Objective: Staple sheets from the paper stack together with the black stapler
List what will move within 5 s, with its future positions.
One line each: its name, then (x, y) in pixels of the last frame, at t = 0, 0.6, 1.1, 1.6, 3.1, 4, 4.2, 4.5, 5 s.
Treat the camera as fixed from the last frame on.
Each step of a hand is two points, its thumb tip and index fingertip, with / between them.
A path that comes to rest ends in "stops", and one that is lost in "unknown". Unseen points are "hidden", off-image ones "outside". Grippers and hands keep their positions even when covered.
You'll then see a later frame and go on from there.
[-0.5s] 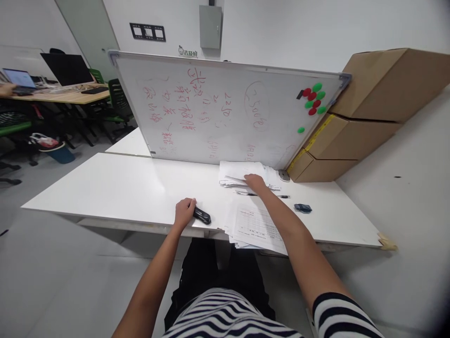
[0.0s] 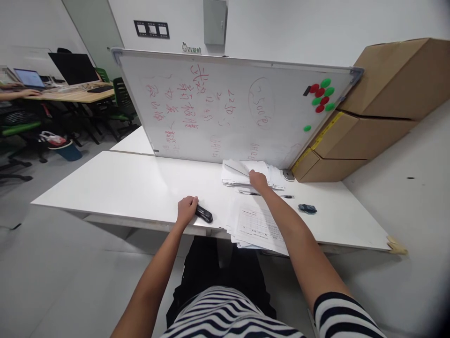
white sheets with printed tables: (240, 169) (246, 169) (250, 199) (257, 210) (330, 264) (232, 216) (256, 215) (257, 219) (252, 220)
left hand: (196, 198)/(199, 204) (203, 201)/(203, 197) (240, 208)/(244, 212) (251, 220)/(241, 226) (247, 185)/(251, 189) (228, 225)/(230, 221) (242, 219)/(247, 218) (240, 213)/(241, 211) (240, 211)/(239, 209)
right hand: (251, 177)/(252, 176) (257, 186)/(255, 191) (248, 226)/(246, 212) (248, 228)/(248, 213) (327, 277)/(327, 272) (246, 260)/(265, 230) (273, 236)/(300, 212) (272, 221)/(290, 203) (267, 221)/(265, 217)

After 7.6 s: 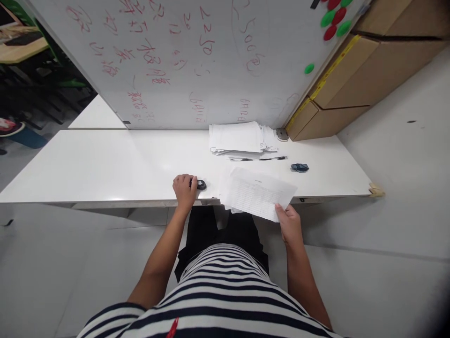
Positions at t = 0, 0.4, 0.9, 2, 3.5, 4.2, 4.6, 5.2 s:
white sheets with printed tables: (259, 194) (259, 189) (253, 189) (249, 188) (249, 188) (249, 188) hidden hidden
creased white printed sheets: hidden hidden hidden (236, 136) (233, 138) (255, 127) (245, 184) (239, 182)
left hand: (194, 178)/(195, 180) (194, 179)/(195, 180) (194, 179)/(195, 181) (194, 179)/(195, 181) (193, 180)/(195, 181) (193, 181)/(188, 175) (228, 182)/(228, 182) (228, 188)/(218, 176)
right hand: (276, 204)/(273, 200) (279, 197)/(277, 193) (264, 180)/(270, 166) (243, 145)/(243, 145) (241, 147)/(242, 148) (260, 146)/(258, 151) (257, 199)/(252, 196) (253, 190)/(257, 181)

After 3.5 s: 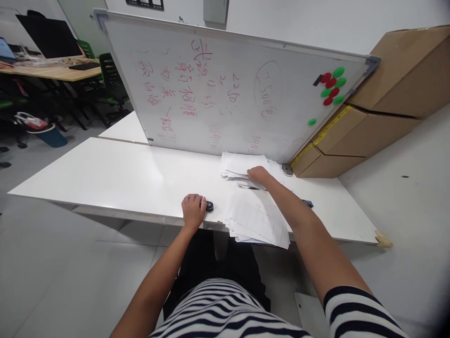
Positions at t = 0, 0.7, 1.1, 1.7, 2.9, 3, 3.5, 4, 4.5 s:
creased white printed sheets: (244, 166) (269, 161) (256, 211) (251, 209) (248, 202) (245, 205) (231, 189) (260, 217) (236, 235)
left hand: (204, 199)/(205, 201) (204, 200)/(200, 193) (242, 207)/(240, 207) (241, 213)/(231, 199) (239, 212)/(237, 208) (240, 212)/(237, 208) (231, 202)/(229, 195) (207, 209)/(203, 195) (203, 209)/(201, 201)
right hand: (251, 176)/(251, 176) (272, 178)/(269, 182) (268, 229)/(262, 225) (265, 218)/(268, 210) (257, 219)/(263, 210) (257, 219)/(264, 210) (256, 223)/(263, 211) (272, 239)/(269, 233) (256, 245)/(251, 242)

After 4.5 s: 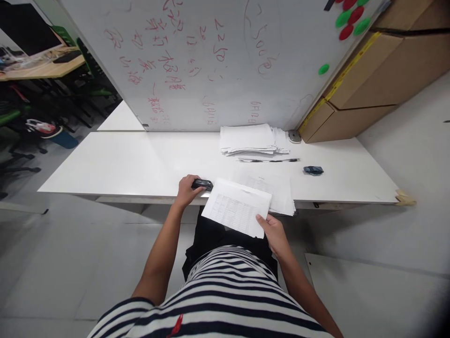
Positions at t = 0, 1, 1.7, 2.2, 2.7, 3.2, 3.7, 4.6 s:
creased white printed sheets: (237, 207) (226, 207) (225, 207) (261, 210) (261, 203) (267, 198) (259, 188) (253, 194)
left hand: (205, 187)/(201, 180) (216, 171)/(215, 169) (216, 169)/(218, 167) (195, 169)/(200, 181) (195, 170)/(201, 181) (195, 170)/(200, 181) (201, 176)/(204, 181) (252, 212)/(257, 199)
right hand: (257, 215)/(254, 213) (245, 209)/(240, 208) (240, 212)/(238, 206) (283, 211)/(278, 208) (283, 206)/(280, 204) (282, 196)/(295, 185) (255, 173)/(257, 169) (252, 179)/(251, 174)

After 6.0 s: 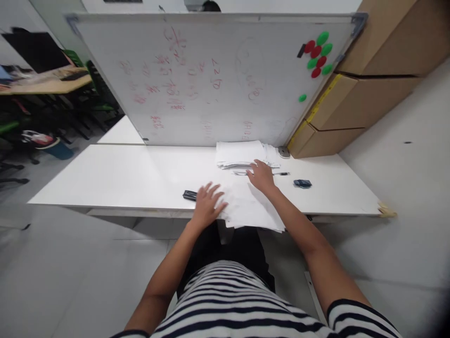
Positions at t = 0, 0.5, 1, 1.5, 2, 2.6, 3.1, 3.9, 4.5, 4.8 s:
plain white sheets: hidden hidden (230, 150) (239, 167) (248, 192) (249, 207) (341, 257) (258, 198) (252, 199) (257, 204)
sheet with QR code: hidden hidden (228, 150) (226, 168) (226, 190) (233, 203) (239, 139) (242, 155) stops
left hand: (223, 206)/(222, 196) (170, 193)/(166, 189) (169, 194)/(166, 189) (191, 186)/(184, 176) (212, 186)/(209, 185) (222, 193)/(218, 200) (232, 146)/(232, 148) (252, 213)/(258, 206) (236, 207)/(239, 199) (238, 208)/(240, 203)
right hand: (249, 172)/(250, 167) (228, 164)/(230, 160) (238, 153)/(237, 158) (252, 167)/(251, 172) (266, 181)/(255, 185) (265, 193)/(257, 194) (369, 275)/(358, 269) (244, 233)/(244, 213) (275, 212)/(294, 184) (279, 208)/(279, 202)

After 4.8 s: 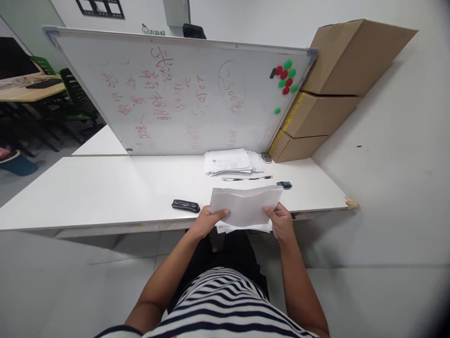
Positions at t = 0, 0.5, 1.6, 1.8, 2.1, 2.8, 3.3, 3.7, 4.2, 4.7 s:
plain white sheets: (245, 206) (239, 207) (229, 218) (224, 218) (224, 220) (216, 220) (216, 220) (216, 221) (243, 213) (243, 215)
left hand: (228, 211)/(229, 206) (225, 200)/(223, 197) (190, 196)/(190, 202) (189, 195)/(186, 205) (187, 194)/(186, 204) (199, 191)/(198, 193) (200, 189)/(197, 185) (182, 190)/(187, 197) stops
right hand: (265, 207)/(264, 202) (258, 205)/(258, 202) (245, 225)/(242, 225) (239, 226)/(237, 228) (239, 227)/(238, 228) (230, 227)/(228, 228) (229, 226)/(227, 229) (231, 226)/(229, 226) (261, 223)/(260, 222) (259, 224)/(258, 222)

